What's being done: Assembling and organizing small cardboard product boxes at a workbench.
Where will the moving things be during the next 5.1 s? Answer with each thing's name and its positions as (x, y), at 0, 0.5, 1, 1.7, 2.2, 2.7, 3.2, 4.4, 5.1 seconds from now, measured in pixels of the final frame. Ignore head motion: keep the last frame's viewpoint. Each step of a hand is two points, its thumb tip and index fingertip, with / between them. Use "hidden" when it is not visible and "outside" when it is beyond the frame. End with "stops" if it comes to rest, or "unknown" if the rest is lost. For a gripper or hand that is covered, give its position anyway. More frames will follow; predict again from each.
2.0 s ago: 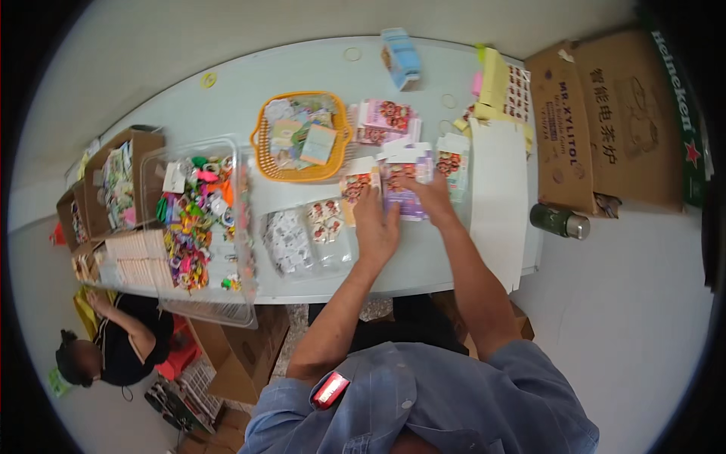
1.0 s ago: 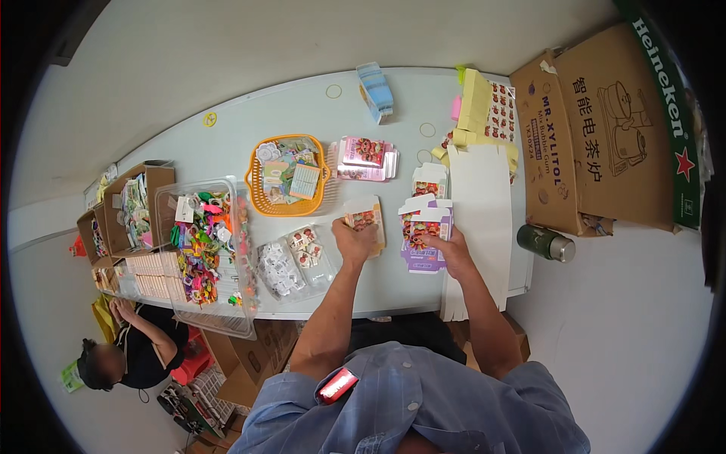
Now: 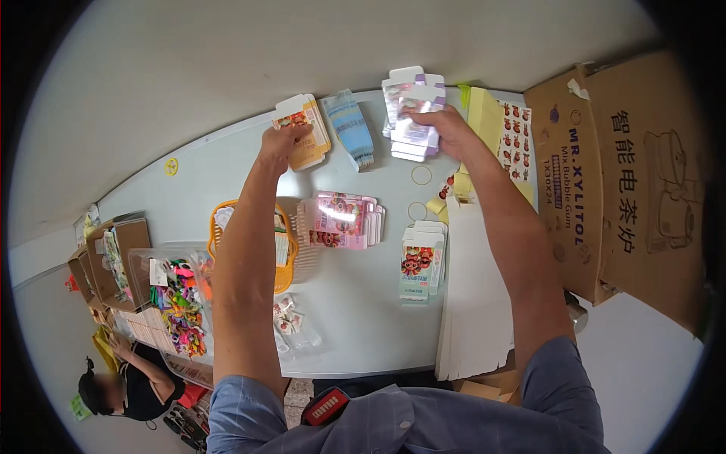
stack of flat green boxes: (421, 261) (421, 261) (421, 261) (419, 257) (397, 275) (398, 296) (385, 300) (350, 343) (344, 352)
left hand: (309, 123)/(305, 123) (308, 127)/(279, 128) (414, 274)/(397, 263) (421, 267)/(402, 257) (403, 279)/(397, 269) (396, 305)/(373, 280) (387, 306)/(377, 285) (348, 331)/(364, 309) (348, 341)/(361, 321)
right hand: (411, 112)/(407, 103) (413, 119)/(434, 103) (436, 284)/(443, 268) (419, 262)/(432, 256) (403, 268)/(420, 266) (394, 298)/(399, 288) (390, 304)/(387, 283) (388, 318)/(385, 322) (383, 324)/(382, 330)

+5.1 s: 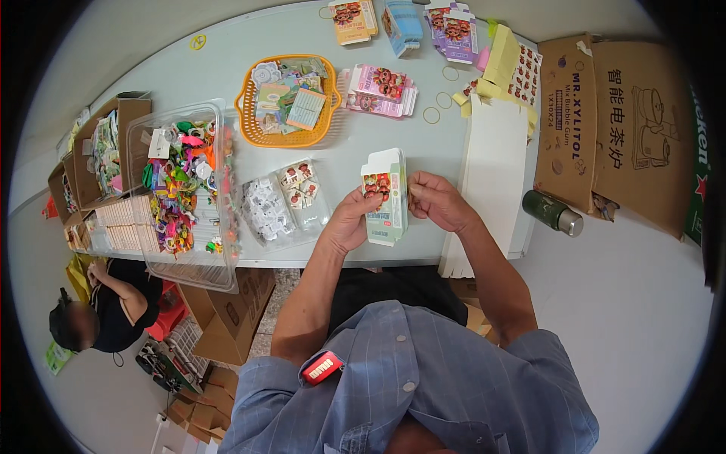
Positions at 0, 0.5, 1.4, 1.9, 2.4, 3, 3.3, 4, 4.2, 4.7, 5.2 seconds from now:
stack of flat green boxes: (385, 196) (384, 234) (376, 247) (359, 203) (361, 197) (382, 193) (433, 145) (442, 156) stops
assembled pink box: (380, 82) (380, 82) (380, 82) (380, 82) (380, 82) (380, 82) (380, 82) (380, 82) (380, 82) (398, 74) (457, 91)
left hand: (379, 196)/(390, 183) (380, 236)/(392, 217) (379, 253)/(390, 231) (359, 195)/(365, 188) (355, 186)/(364, 181) (376, 182)/(379, 182) (381, 187)/(377, 187) (367, 135)/(371, 142) (366, 114)/(370, 123) (373, 105)/(373, 120) (382, 100)/(382, 115)
right hand: (414, 186)/(411, 192) (443, 164)/(434, 153) (398, 186)/(401, 189) (384, 229)/(387, 227) (389, 229)/(389, 225) (394, 205)/(390, 196) (443, 155)/(442, 148) (461, 163)/(468, 153) (412, 104)/(422, 71) (391, 89)/(405, 57) (451, 95)/(462, 77)

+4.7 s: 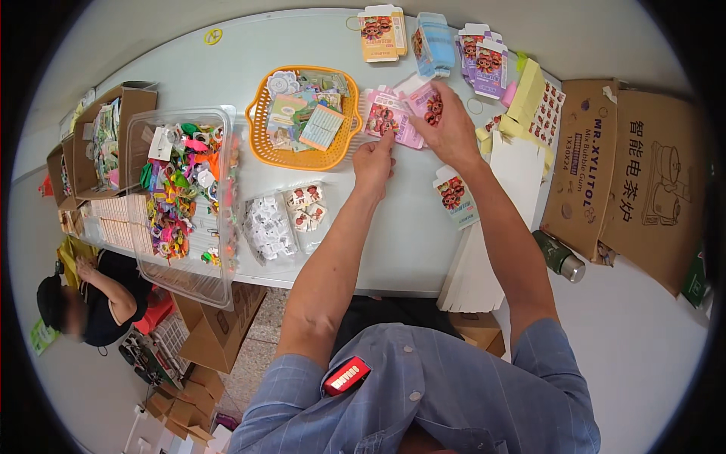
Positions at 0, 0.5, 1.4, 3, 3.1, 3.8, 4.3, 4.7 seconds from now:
assembled pink box: (424, 103) (481, 127) (490, 130) stops
stack of flat pink boxes: (391, 120) (401, 118) (399, 128) (407, 171) (408, 176) (374, 233) (379, 253) (391, 242)
left hand: (392, 130)/(390, 146) (402, 126)/(400, 142) (412, 159)/(394, 149) (407, 187)/(404, 162) (406, 192)/(404, 167) (360, 216)/(376, 219) (360, 236)/(379, 234) (366, 231)/(385, 225)
right hand: (415, 119)/(434, 85) (475, 131)/(489, 114) (395, 149)/(418, 122) (407, 179)/(403, 161) (406, 183)/(403, 165) (386, 237)/(383, 212) (393, 263)/(387, 232) (403, 253)/(408, 222)

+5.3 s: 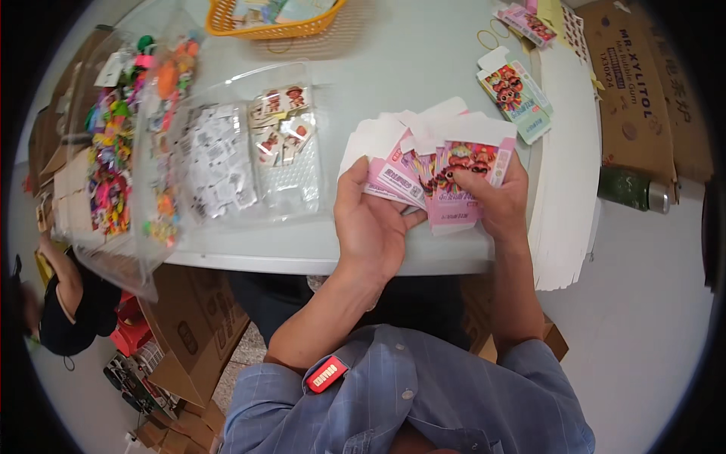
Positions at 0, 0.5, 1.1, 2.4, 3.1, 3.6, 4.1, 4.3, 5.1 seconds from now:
stack of flat pink boxes: (437, 165) (427, 257) (396, 286) (356, 306) (347, 315) (365, 334) (361, 332) (370, 329) (371, 335)
smaller stack of flat pink boxes: hidden hidden hidden hidden hidden hidden (389, 334) (415, 328) (403, 331)
left hand: (361, 160)/(401, 149) (355, 240)/(381, 227) (338, 280)/(359, 257) (351, 309)/(346, 287) (341, 308)/(350, 288) (354, 319)/(364, 302) (368, 321)/(368, 307) (364, 322)/(366, 308) (375, 334)/(373, 312)
right hand: (459, 176)/(469, 139) (445, 265)/(457, 227) (431, 286)/(431, 256) (441, 306)/(450, 278) (364, 354)/(366, 321) (368, 366)/(382, 329) (379, 361)/(391, 319) (409, 346)/(415, 306) (401, 356)/(402, 307)

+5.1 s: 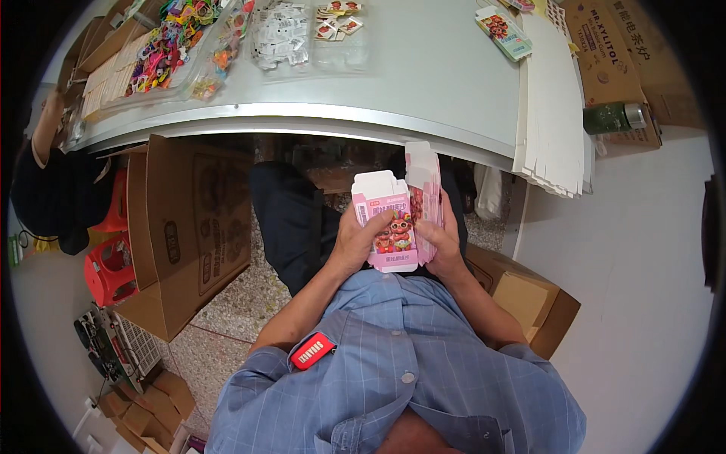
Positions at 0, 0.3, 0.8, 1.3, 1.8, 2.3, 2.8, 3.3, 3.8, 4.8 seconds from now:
stack of flat pink boxes: (385, 222) (365, 209) (367, 211) (366, 211) (369, 201) (380, 213) (378, 211) (383, 217) (375, 204) (375, 209)
smaller stack of flat pink boxes: (424, 199) (439, 190) (433, 195) (409, 203) (393, 207) (408, 196) (432, 192) (422, 196) (460, 74) (464, 88)
left hand: (391, 216)/(388, 199) (368, 198)/(354, 181) (362, 200)/(355, 181) (372, 201)/(354, 172) (372, 208)/(379, 191) (378, 217)/(384, 207) (376, 210)/(380, 201) (378, 208)/(387, 206) (362, 195)/(373, 192) (327, 182)/(374, 193)
right hand: (423, 221)/(422, 180) (453, 203)/(434, 167) (468, 196)/(424, 172) (419, 225)/(412, 177) (376, 241)/(399, 179) (386, 233)/(414, 177) (431, 212)/(428, 175) (427, 206)/(413, 178) (471, 93)/(479, 69) (449, 220)/(452, 221)

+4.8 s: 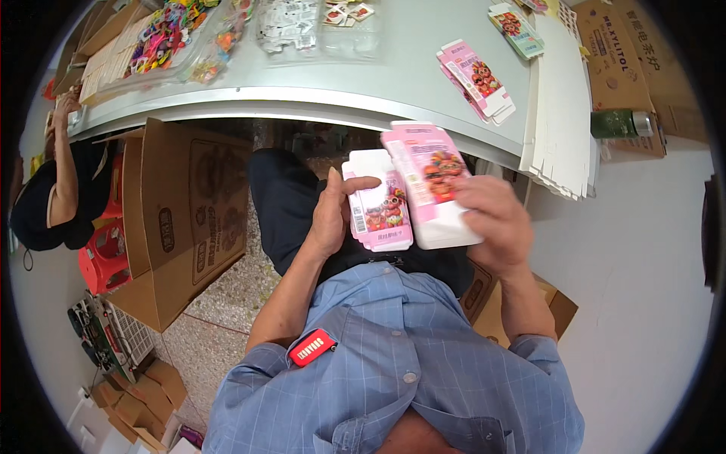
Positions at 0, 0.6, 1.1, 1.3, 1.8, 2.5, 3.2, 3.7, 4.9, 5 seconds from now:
stack of flat pink boxes: (380, 201) (385, 199) (399, 206) (390, 199) (386, 188) (391, 196) (378, 187) (368, 177) (383, 202) (386, 205)
left hand: (331, 171)/(378, 184) (385, 200)/(391, 191) (384, 197)/(396, 200) (359, 186)/(382, 185) (391, 196)/(387, 174) (382, 195)/(391, 189) (375, 189)/(375, 179) (367, 181)/(374, 172) (364, 188)/(378, 185) (370, 191)/(381, 190)
right hand: (457, 216)/(461, 217) (421, 215)/(426, 185) (416, 176)/(418, 174) (438, 167)/(435, 163) (465, 168)/(460, 162) (418, 192)/(428, 164) (437, 176)/(432, 163) (370, 223)/(371, 181) (402, 195)/(406, 188) (402, 196)/(405, 183)

